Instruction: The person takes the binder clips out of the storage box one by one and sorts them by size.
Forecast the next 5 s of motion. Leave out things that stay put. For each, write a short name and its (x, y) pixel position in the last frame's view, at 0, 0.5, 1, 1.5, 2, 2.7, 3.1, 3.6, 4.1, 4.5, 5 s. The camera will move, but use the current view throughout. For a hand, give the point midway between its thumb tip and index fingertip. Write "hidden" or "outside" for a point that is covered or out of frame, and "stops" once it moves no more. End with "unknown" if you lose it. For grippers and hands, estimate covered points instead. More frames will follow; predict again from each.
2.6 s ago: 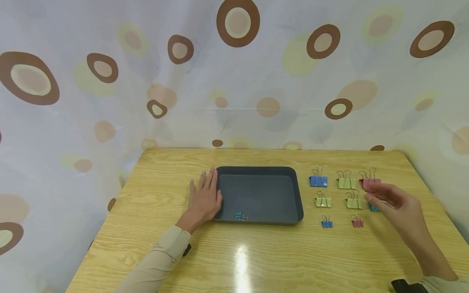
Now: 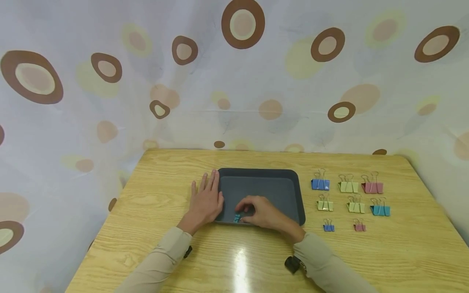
small teal binder clip: (237, 219) (236, 218) (238, 217) (240, 216) (252, 209) (269, 208) (282, 209) (293, 210) (301, 210) (306, 210) (319, 213)
right hand: (244, 213) (241, 216) (244, 215) (246, 213) (258, 205) (273, 205) (286, 205) (299, 205) (305, 203) (309, 203) (319, 209)

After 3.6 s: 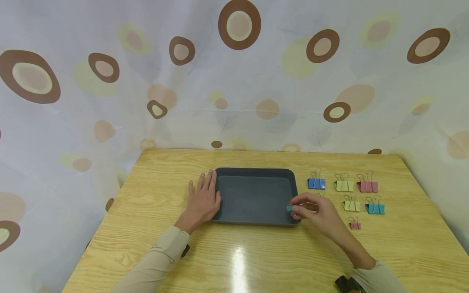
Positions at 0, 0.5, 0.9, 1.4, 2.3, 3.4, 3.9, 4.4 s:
small teal binder clip: (289, 208) (297, 209) (303, 209) (315, 211) (346, 214) (377, 225) (380, 228) (381, 229)
right hand: (295, 204) (302, 202) (306, 201) (315, 207) (348, 211) (380, 221) stops

